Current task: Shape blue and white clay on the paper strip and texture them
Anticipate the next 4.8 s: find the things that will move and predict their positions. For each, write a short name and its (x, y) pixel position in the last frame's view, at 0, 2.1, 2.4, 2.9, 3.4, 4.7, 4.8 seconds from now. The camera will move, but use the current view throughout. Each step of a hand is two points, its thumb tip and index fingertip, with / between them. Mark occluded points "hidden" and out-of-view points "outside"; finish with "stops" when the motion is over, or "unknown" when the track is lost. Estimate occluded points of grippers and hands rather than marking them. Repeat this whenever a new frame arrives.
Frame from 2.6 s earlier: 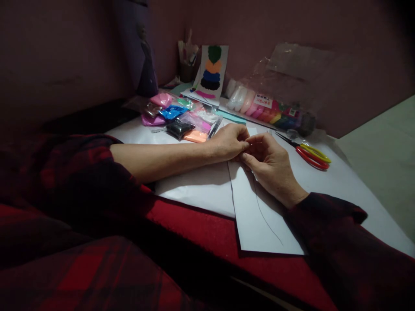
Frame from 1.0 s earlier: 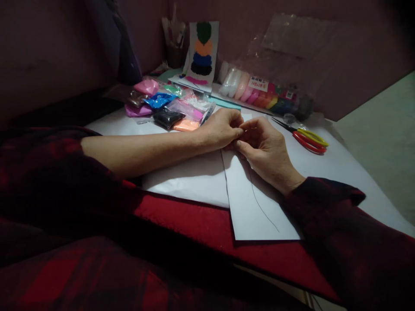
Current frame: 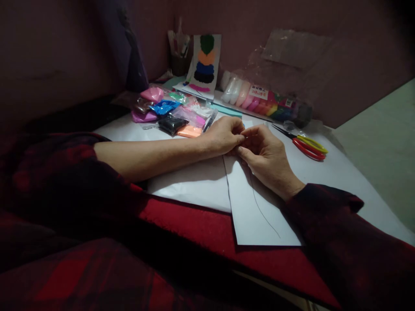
left hand: (242, 138)/(242, 139) (241, 139)/(244, 139) (241, 139)/(243, 139) (244, 136)/(243, 136) (246, 135)/(243, 138) (255, 125)/(243, 138) (255, 123)/(242, 138)

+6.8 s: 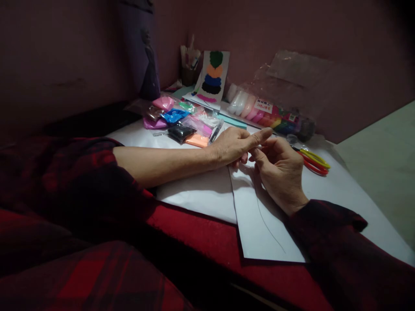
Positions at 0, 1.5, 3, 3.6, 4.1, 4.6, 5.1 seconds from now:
left hand: (281, 125)/(253, 155) (281, 124)/(252, 160) (278, 132)/(251, 161) (281, 141)/(249, 158) (271, 147)/(250, 158) (269, 146)/(253, 157) (274, 145)/(250, 159)

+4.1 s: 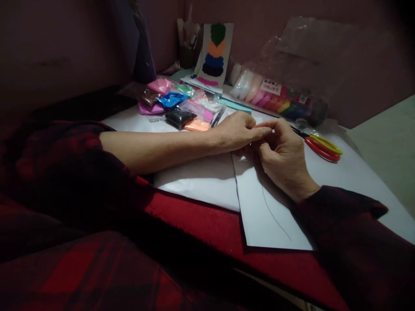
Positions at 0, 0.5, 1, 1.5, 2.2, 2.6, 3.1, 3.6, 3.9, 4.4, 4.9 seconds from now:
small white clay piece: (273, 130) (273, 131) (273, 130) (273, 131) (273, 131) (273, 131) (273, 131) (264, 132) (262, 131) stops
left hand: (278, 129)/(254, 143) (276, 129)/(258, 143) (282, 127)/(255, 144) (292, 126)/(254, 145) (289, 128)/(255, 146) (291, 127)/(255, 146) (275, 131)/(253, 145) (279, 120)/(251, 143) (270, 120)/(251, 142) (263, 120)/(252, 138) (265, 130)/(258, 131)

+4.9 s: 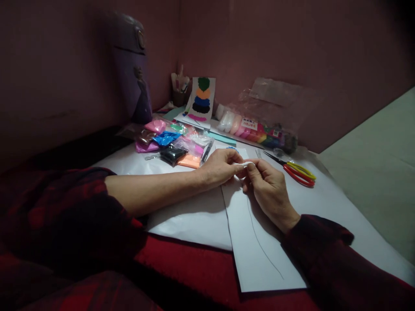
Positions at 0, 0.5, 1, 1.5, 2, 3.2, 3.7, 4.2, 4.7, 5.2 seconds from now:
left hand: (249, 166)/(244, 166) (253, 165)/(244, 163) (254, 160)/(242, 170) (250, 160)/(241, 169) (249, 160)/(241, 169) (247, 166)/(240, 173) (247, 166)/(238, 174) (249, 163)/(239, 173) stops
right hand: (247, 162)/(240, 167) (246, 162)/(241, 160) (245, 163)/(239, 158) (239, 169)/(237, 157) (239, 169)/(238, 161) (241, 173)/(237, 166) stops

